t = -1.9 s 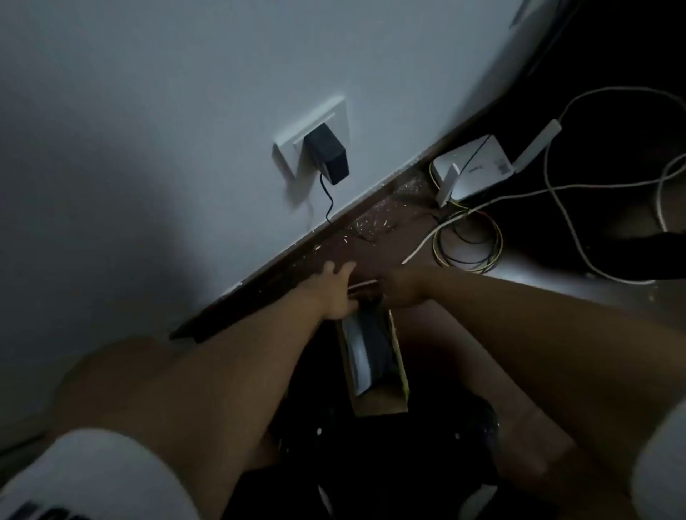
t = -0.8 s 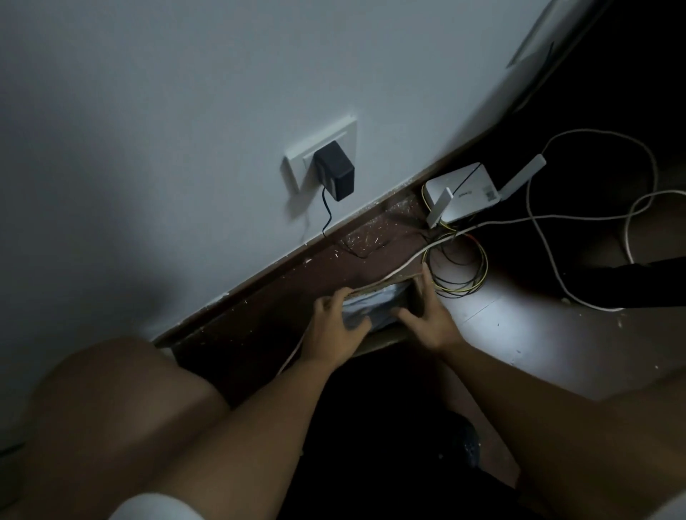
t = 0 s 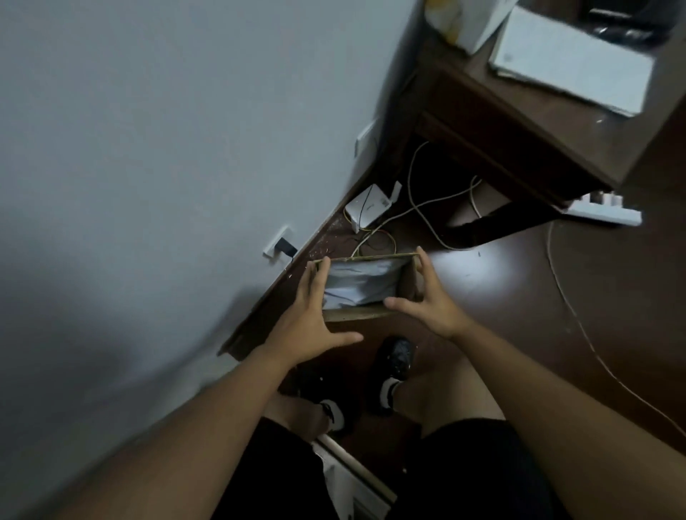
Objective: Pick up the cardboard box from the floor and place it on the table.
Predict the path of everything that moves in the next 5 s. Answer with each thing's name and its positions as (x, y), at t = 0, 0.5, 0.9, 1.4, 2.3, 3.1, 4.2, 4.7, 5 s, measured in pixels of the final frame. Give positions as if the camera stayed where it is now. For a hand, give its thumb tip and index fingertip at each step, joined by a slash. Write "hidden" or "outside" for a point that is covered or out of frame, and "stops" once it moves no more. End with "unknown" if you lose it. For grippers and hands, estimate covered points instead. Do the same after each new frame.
yellow-taped cardboard box: (367, 286) (516, 223) outside outside outside outside outside outside outside
left hand: (361, 335)/(326, 255) (480, 258)/(395, 174) outside unknown
right hand: (381, 301)/(411, 239) (577, 277)/(612, 200) outside outside outside outside outside outside outside

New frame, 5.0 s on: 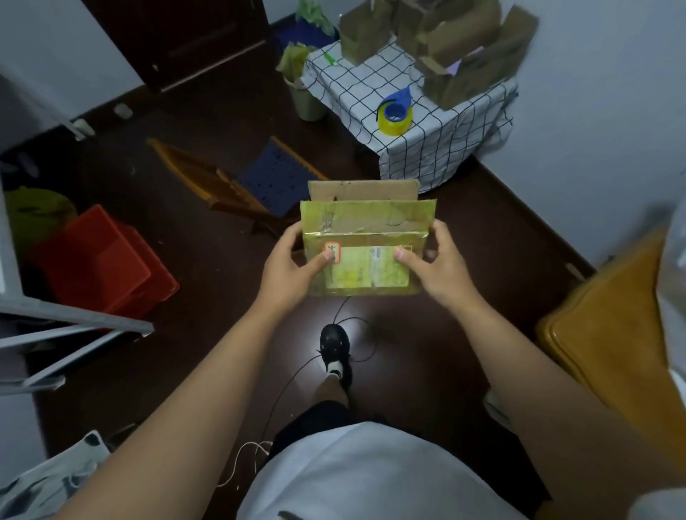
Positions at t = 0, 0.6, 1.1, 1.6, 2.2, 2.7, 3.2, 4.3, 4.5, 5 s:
yellow-taped cardboard box: (364, 238) (326, 105) (340, 24) outside outside outside outside (379, 37) (384, 54) (359, 55)
left hand: (330, 252)/(316, 222) (297, 112)/(285, 92) (314, 29)/(303, 9) outside outside outside outside (364, 29)/(369, 24) (365, 46)/(368, 48) (347, 47)/(351, 47)
right hand: (394, 250)/(412, 222) (352, 112)/(372, 96) (363, 27)/(381, 18) outside outside outside outside (377, 50)/(396, 56) (382, 65)/(399, 71) (362, 62)/(373, 59)

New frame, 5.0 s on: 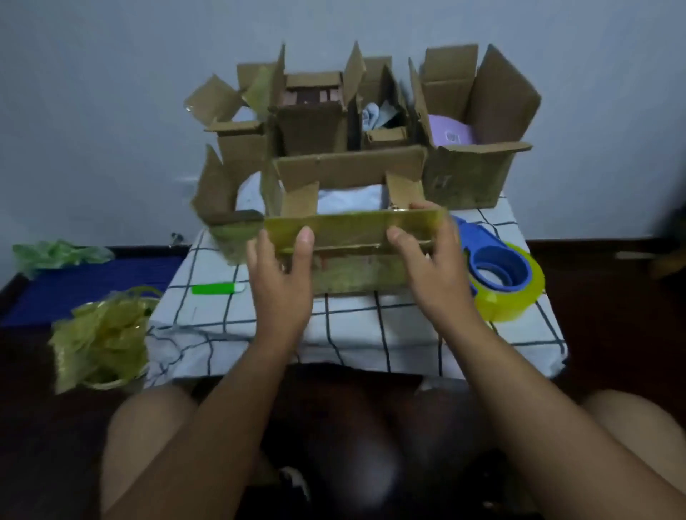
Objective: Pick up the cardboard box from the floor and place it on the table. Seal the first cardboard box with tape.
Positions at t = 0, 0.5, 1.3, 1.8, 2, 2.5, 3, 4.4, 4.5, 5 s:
yellow-taped cardboard box: (352, 225) (355, 261) (357, 267) (358, 274) (356, 273) (361, 273) (362, 272) (364, 267) stops
blue tape dispenser with yellow roll: (496, 271) (496, 271) (496, 271) (496, 271) (496, 271) (496, 271) (496, 271) (405, 158) (392, 165) (395, 160)
left hand: (306, 231)/(298, 227) (300, 263)/(299, 275) (316, 258)/(260, 202) (324, 250)/(330, 220) (330, 247)/(333, 233) (350, 291)/(342, 230) (347, 285)/(338, 226) (328, 212)/(326, 187) (319, 201)/(299, 147) (321, 107)/(328, 108)
right hand: (390, 232)/(406, 207) (405, 248)/(397, 245) (412, 243)/(446, 205) (403, 242)/(389, 192) (389, 250)/(383, 235) (379, 283)/(384, 230) (384, 279)/(403, 213) (411, 191)/(412, 188) (401, 193)/(401, 191) (400, 182)/(399, 177)

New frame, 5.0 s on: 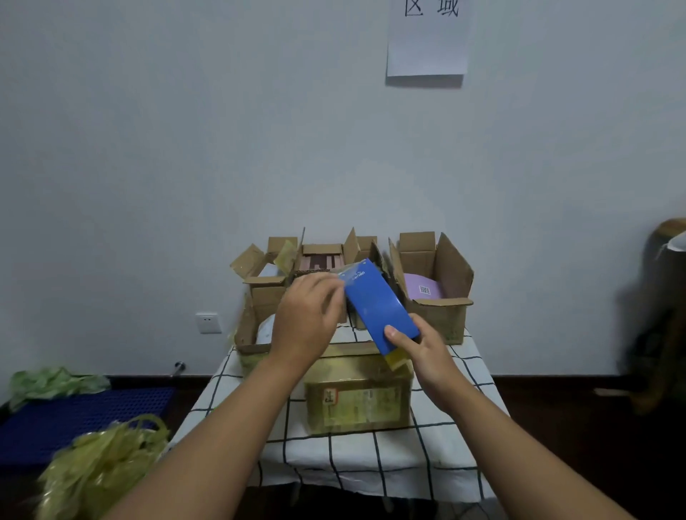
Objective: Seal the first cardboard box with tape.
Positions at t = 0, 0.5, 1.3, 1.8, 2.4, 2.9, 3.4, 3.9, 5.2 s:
blue tape dispenser with yellow roll: (381, 312) (367, 310) (377, 298) (378, 319) (382, 325) (384, 324) (386, 323) (386, 324) (405, 332)
left hand: (338, 287)/(341, 285) (296, 220)/(300, 224) (275, 235)/(288, 248) (253, 307)/(263, 311) (273, 365)/(276, 364) (279, 374)/(283, 376) (287, 374)/(289, 371) (303, 387)/(296, 391) (355, 377)/(320, 337)
right hand: (384, 327)/(383, 323) (379, 308)/(380, 318) (382, 264)/(379, 277) (376, 290)/(375, 298) (378, 292)/(374, 302) (382, 292)/(380, 302) (387, 291)/(385, 299) (389, 291)/(385, 300) (396, 297)/(401, 311)

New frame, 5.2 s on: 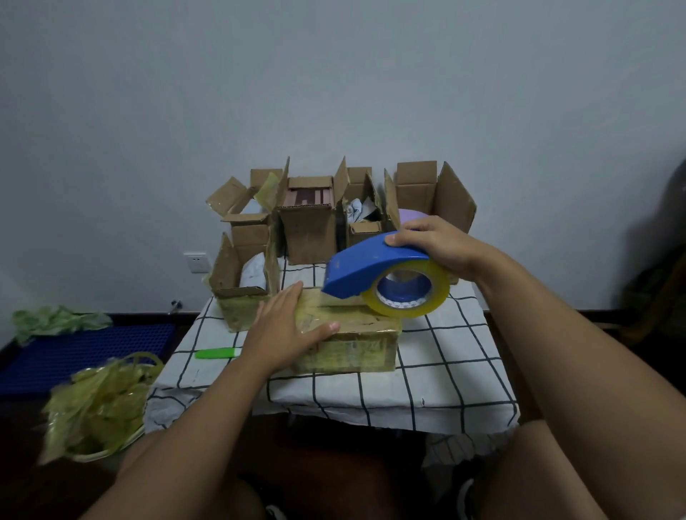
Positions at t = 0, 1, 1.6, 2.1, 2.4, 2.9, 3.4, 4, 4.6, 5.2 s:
yellow-taped cardboard box: (343, 332) (345, 328) (346, 327) (346, 325) (345, 326) (347, 328) (348, 322) stops
blue tape dispenser with yellow roll: (392, 274) (411, 281) (437, 295) (438, 298) (439, 301) (476, 311) (468, 325) (475, 343) (464, 349) (458, 344)
left hand: (337, 322)/(302, 280) (368, 332)/(340, 278) (363, 330)/(355, 286) (381, 327)/(359, 288) (396, 333)/(372, 282) (391, 334)/(382, 288) (406, 334)/(389, 286) (400, 333)/(404, 291) (401, 313)/(396, 285) (402, 313)/(398, 291)
right hand: (383, 235)/(389, 252) (405, 241)/(408, 258) (435, 264)/(425, 266) (435, 276)/(422, 261) (442, 289)/(424, 265) (480, 295)/(458, 273) (474, 313)/(454, 290) (490, 340)/(475, 303) (456, 328)/(442, 304) (422, 334)/(415, 309)

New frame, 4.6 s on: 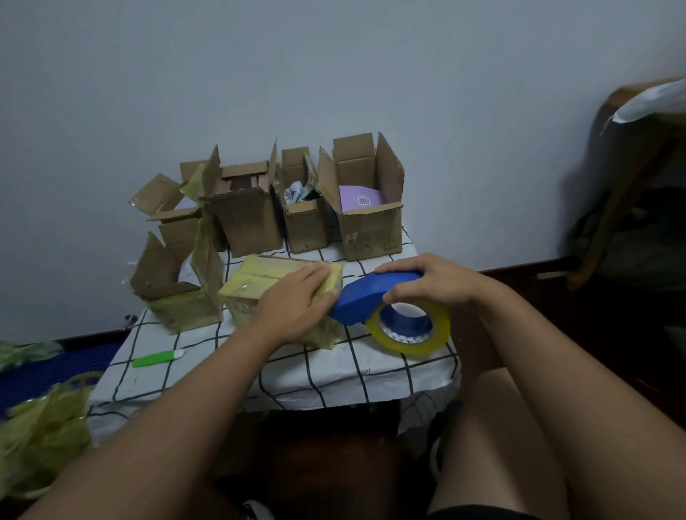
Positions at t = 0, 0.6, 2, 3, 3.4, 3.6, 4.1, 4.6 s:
yellow-taped cardboard box: (282, 299) (281, 299) (297, 293) (308, 300) (305, 298) (305, 298) (298, 298) (298, 296)
blue tape dispenser with yellow roll: (396, 311) (390, 307) (367, 262) (361, 270) (360, 271) (361, 270) (362, 271) (364, 274)
left hand: (334, 286)/(329, 259) (336, 286)/(332, 265) (324, 311)/(316, 270) (318, 246)/(299, 247) (319, 246)/(300, 246) (336, 266)/(307, 258) (342, 294)/(306, 285) (318, 320)/(308, 301)
right hand: (384, 292)/(372, 271) (352, 303)/(348, 280) (359, 261)/(386, 233) (360, 277)/(381, 252) (362, 278)/(382, 251) (361, 277)/(382, 251) (360, 281)/(383, 254) (361, 286)/(385, 256)

